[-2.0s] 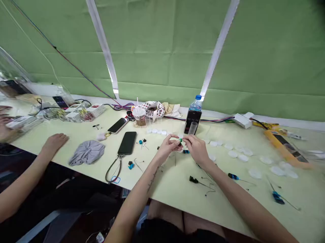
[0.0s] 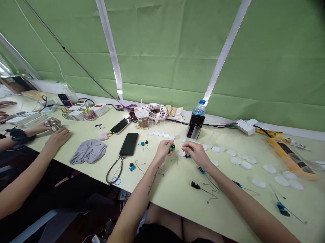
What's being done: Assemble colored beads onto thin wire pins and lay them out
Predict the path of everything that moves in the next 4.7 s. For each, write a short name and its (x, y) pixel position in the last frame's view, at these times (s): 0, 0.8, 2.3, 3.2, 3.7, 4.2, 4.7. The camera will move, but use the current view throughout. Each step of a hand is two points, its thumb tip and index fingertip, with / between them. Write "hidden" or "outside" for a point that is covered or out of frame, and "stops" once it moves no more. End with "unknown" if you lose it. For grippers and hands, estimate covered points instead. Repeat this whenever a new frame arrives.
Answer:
green bead on wire pin: (172, 147) (171, 141) (177, 144) stops
left hand: (175, 140)/(175, 147) (172, 143)/(175, 140) (177, 140)/(176, 144) stops
right hand: (185, 148)/(183, 151) (178, 156)/(177, 160) (178, 147)/(180, 142) (181, 143)/(181, 149) (179, 147)/(182, 140) (182, 144)/(181, 148) (180, 148)/(183, 141)

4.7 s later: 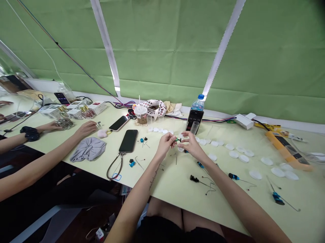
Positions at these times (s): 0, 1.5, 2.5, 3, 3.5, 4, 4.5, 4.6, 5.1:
green bead on wire pin: (177, 140) (176, 140) (176, 140) (175, 139) (174, 149) stops
small black cap bead: (180, 140) (180, 141) (166, 181) hidden hidden hidden hidden (177, 147) (179, 146)
left hand: (176, 136)/(176, 140) (176, 136)/(175, 140) (175, 138)/(175, 141) (176, 139)/(176, 140) (172, 151)/(175, 149) (169, 148)/(172, 143) (199, 187)/(200, 185) (197, 184)/(198, 184) (195, 179)/(197, 178)
right hand: (179, 143)/(181, 136) (178, 144)/(180, 136) (179, 141)/(178, 139) (170, 196)/(168, 195) (182, 154)/(176, 151) (178, 142)/(174, 140) (174, 143)/(175, 143) (176, 144)/(176, 144) (209, 182)/(203, 190)

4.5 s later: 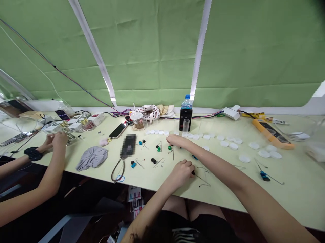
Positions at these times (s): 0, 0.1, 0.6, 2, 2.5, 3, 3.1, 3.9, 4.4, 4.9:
black bead on wire pin: (193, 172) (191, 172) (186, 169) (186, 167) (188, 172) (188, 179) (189, 178) (187, 175) stops
left hand: (194, 175)/(194, 174) (192, 174)/(193, 173) (185, 166)/(188, 166) (185, 164)/(188, 163) (189, 167)/(191, 168) (190, 172)/(190, 179) (190, 172)/(190, 177) (189, 171)/(188, 173) (188, 172)/(190, 174) (190, 174)/(191, 176)
right hand: (169, 141)/(170, 141) (170, 142)/(171, 141) (197, 167)/(194, 176) (197, 169)/(193, 175) (196, 174)/(192, 177) (198, 179)/(191, 174) (198, 178)/(190, 172) (197, 168)/(195, 176) (191, 174)/(194, 184) (194, 169)/(192, 172)

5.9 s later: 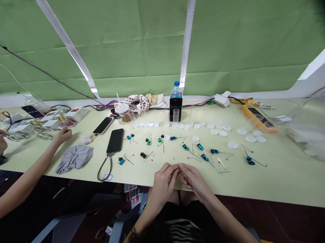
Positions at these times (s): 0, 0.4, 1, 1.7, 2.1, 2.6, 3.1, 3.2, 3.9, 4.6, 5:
left hand: (176, 172)/(182, 169) (177, 172)/(181, 171) (176, 170)/(175, 167) (173, 166)/(176, 163) (177, 169)/(175, 167) (178, 170)/(176, 168) (177, 169)/(177, 173) stops
right hand: (181, 166)/(176, 171) (182, 165)/(181, 160) (183, 183)/(176, 176) (187, 164)/(185, 160) (191, 164)/(191, 165) (187, 167)/(187, 169) (188, 175)/(182, 174) (186, 175)/(182, 170) (190, 169)/(185, 170) (188, 171)/(183, 171) (189, 171)/(185, 163)

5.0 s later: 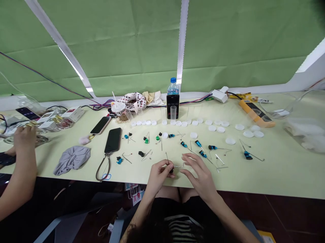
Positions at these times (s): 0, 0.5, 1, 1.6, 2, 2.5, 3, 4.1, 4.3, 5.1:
black bead on wire pin: (171, 169) (170, 170) (171, 168) (168, 161) (169, 163) (168, 164) (164, 162) (162, 162) (164, 161) (169, 165)
left hand: (173, 165)/(174, 168) (173, 164)/(173, 167) (174, 165)/(175, 165) (172, 164)/(172, 160) (172, 166)/(173, 161) (171, 167)/(172, 163) (166, 164)/(167, 158) (161, 160)/(162, 157) (164, 161)/(165, 158) (167, 161)/(168, 170)
right hand: (186, 168)/(182, 161) (188, 170)/(179, 166) (185, 167)/(179, 167) (185, 164)/(183, 164) (190, 150)/(188, 149) (185, 143)/(183, 144) (179, 156)/(179, 160) (179, 166)/(177, 171) (174, 163)/(174, 169) (173, 166)/(171, 173)

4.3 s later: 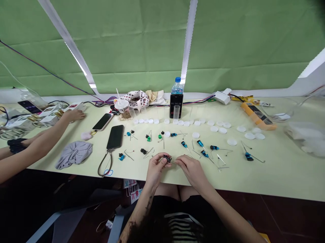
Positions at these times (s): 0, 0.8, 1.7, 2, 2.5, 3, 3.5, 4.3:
black bead on wire pin: (168, 159) (173, 163) (174, 159) (173, 158) (174, 159) (173, 157) (176, 160) (179, 162)
left hand: (168, 159)/(168, 156) (170, 158)/(171, 167) (170, 153)/(172, 164) (170, 153)/(171, 163) (170, 153)/(172, 162) (169, 152)/(170, 162) (173, 154)/(175, 165) (177, 154)/(176, 170)
right hand: (177, 161)/(177, 167) (176, 164)/(174, 170) (179, 160)/(176, 157) (178, 160)/(178, 155) (178, 159)/(173, 159) (177, 160)/(176, 151) (180, 163)/(177, 156) (183, 161)/(178, 164)

